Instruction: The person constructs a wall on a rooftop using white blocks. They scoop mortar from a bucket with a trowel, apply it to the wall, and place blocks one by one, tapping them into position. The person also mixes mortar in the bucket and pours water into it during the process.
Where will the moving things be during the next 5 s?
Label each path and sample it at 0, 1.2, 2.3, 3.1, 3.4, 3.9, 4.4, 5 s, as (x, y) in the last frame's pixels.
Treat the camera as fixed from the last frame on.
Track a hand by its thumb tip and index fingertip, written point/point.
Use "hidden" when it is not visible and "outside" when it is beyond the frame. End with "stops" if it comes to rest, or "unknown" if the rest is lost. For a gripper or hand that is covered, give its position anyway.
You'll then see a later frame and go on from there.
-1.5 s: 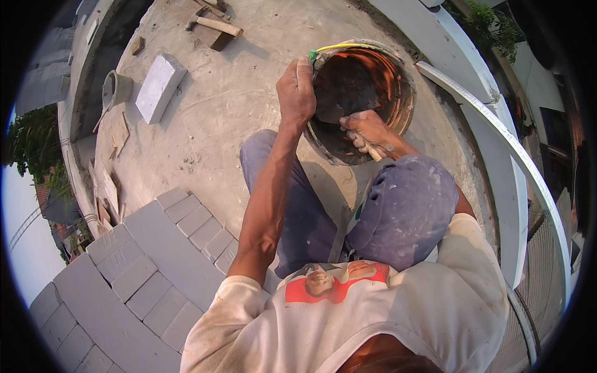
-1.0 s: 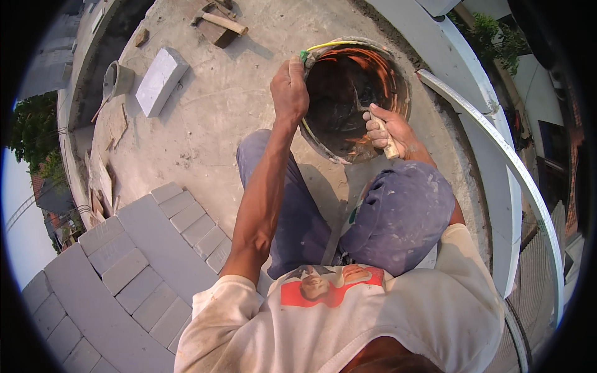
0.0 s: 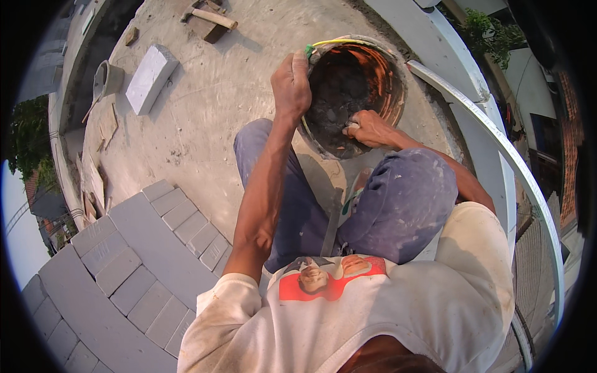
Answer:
orange mortar bucket: (352, 96) (358, 91) (361, 92) (357, 92) (361, 93) stops
wooden-handled trowel: (344, 124) (368, 98) (373, 103) (376, 94) (368, 120) (359, 83) (364, 108) (378, 88)
left hand: (307, 50)/(312, 63) (311, 40)/(314, 52) (312, 42)/(315, 55) (312, 40)/(317, 51) (315, 40)/(320, 51) (312, 39)/(317, 51) (311, 41)/(316, 53) (318, 40)/(323, 52)
right hand: (351, 129)/(357, 127) (382, 102)/(381, 96) (391, 105)/(386, 94) (395, 102)/(397, 98) (378, 128)/(384, 123) (363, 82)/(356, 91) (379, 116)/(378, 108) (396, 93)/(389, 80)

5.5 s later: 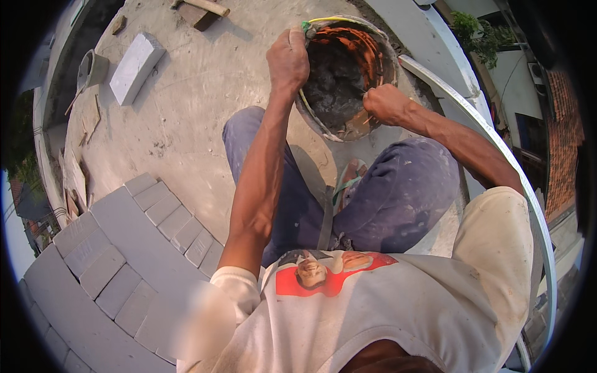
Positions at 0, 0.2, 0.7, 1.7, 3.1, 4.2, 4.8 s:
wooden-handled trowel: (357, 101) (347, 106) (361, 77) (324, 97) (346, 103) (328, 85) (349, 100)
left hand: (299, 28)/(302, 41) (304, 30)/(307, 42) (298, 32)/(303, 44) (290, 41)/(295, 53) (304, 37)/(307, 48) (284, 42)/(291, 54) (298, 33)/(301, 47)
right hand: (377, 110)/(376, 107) (361, 111)/(360, 110) (369, 81)/(371, 76) (330, 95)/(331, 104) (357, 114)/(362, 114) (334, 79)/(330, 90) (363, 115)/(360, 108)

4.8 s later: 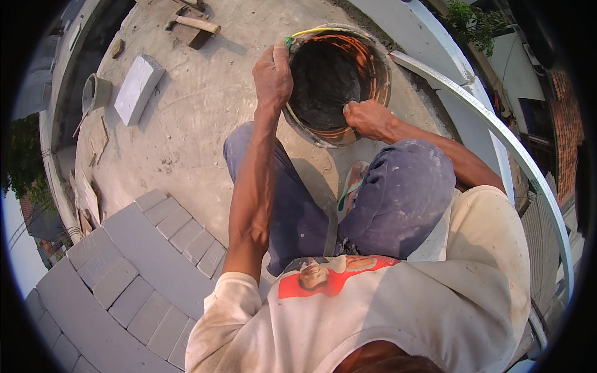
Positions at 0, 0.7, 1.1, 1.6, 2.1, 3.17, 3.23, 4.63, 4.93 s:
orange mortar bucket: (337, 86) (336, 85) (335, 85) (337, 84) (336, 84) (336, 84) (337, 84) (351, 84) (348, 82)
wooden-handled trowel: (343, 104) (340, 103) (334, 95) (347, 94) (353, 74) (341, 108) (343, 99) (358, 112) (360, 109)
left hand: (281, 44)/(288, 57) (276, 45)/(284, 56) (279, 43)/(286, 58) (281, 43)/(288, 56) (278, 41)/(284, 55) (283, 38)/(288, 51) (282, 42)/(287, 55) (309, 32)/(309, 46) (309, 29)/(310, 44)
right hand: (358, 117)/(355, 111) (360, 111)/(353, 104) (351, 102)/(346, 95) (361, 107)/(360, 104) (368, 79)/(368, 76) (360, 119)/(358, 114) (368, 110)/(367, 106) (372, 128)/(371, 122) (380, 133)/(383, 131)

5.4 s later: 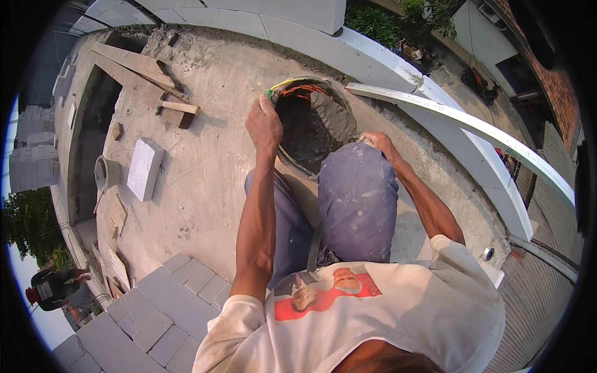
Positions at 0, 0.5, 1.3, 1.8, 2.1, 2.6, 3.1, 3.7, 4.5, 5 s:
wooden-handled trowel: (340, 127) (370, 48) (344, 125) (336, 147) (327, 159) (342, 128) (410, 72) (406, 91) (383, 70) (335, 140)
left hand: (264, 95)/(269, 104) (257, 99)/(264, 108) (261, 96)/(266, 106) (274, 89)/(277, 97) (268, 90)/(273, 98) (262, 90)/(266, 101) (262, 91)/(268, 100) (262, 92)/(267, 101) (260, 92)/(266, 101) (270, 88)/(274, 99)
right hand: (359, 146)/(363, 145) (383, 66)/(386, 62) (357, 134)/(360, 122) (354, 163)/(356, 155) (352, 171)/(356, 166) (369, 143)/(374, 146) (422, 95)/(426, 92) (400, 95)/(397, 105) (375, 73)/(378, 83) (344, 143)/(344, 134)

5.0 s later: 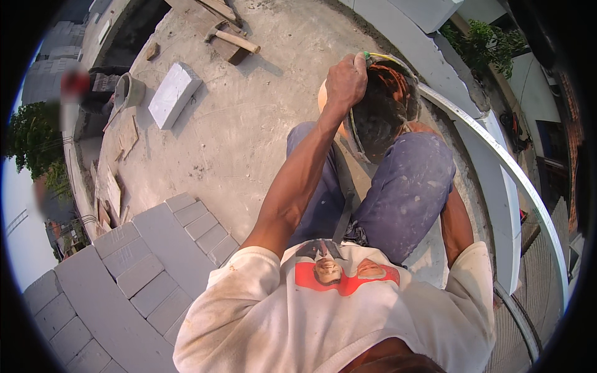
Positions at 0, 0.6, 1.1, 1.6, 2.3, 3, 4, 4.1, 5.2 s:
orange mortar bucket: (378, 106) (380, 110) (396, 102) (399, 106) (411, 110) (406, 107) (388, 112) (389, 112) (403, 110)
wooden-handled trowel: (398, 130) (413, 148) (423, 163) (496, 187) (513, 154) (510, 162) (393, 117) (389, 126) (497, 205)
left hand: (360, 54)/(356, 66) (362, 56)/(357, 67) (359, 53)/(352, 62) (352, 53)/(347, 61) (352, 54)/(346, 64) (355, 48)/(349, 58) (381, 57)/(371, 63) unknown
right hand: (406, 136)/(408, 127) (413, 173)/(414, 164) (426, 180)/(425, 182) (493, 200)/(492, 197) (511, 165)/(511, 174) (516, 186)/(522, 178) (401, 131)/(401, 124) (398, 143)/(396, 130) (492, 221)/(492, 219)

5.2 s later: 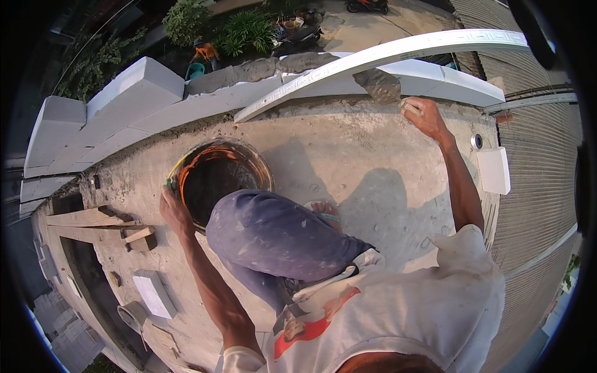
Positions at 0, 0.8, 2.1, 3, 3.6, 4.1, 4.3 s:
orange mortar bucket: (222, 182) (227, 177) (220, 195) (195, 215) (192, 211) stops
wooden-handled trowel: (389, 94) (364, 81) (252, 179) (216, 129) (189, 100) (158, 110) (204, 161)
left hand: (163, 187)/(176, 189) (164, 182)/(171, 183) (174, 177)/(183, 175) (160, 236)/(174, 228) (230, 303)/(241, 295) (243, 311)/(252, 303) (240, 304)/(249, 296)
right hand: (403, 111)/(403, 107) (373, 88)/(381, 92) (258, 179)/(257, 165) (227, 147)/(236, 148) (174, 125)/(186, 119) (154, 147)/(163, 121) (207, 175)/(206, 157)

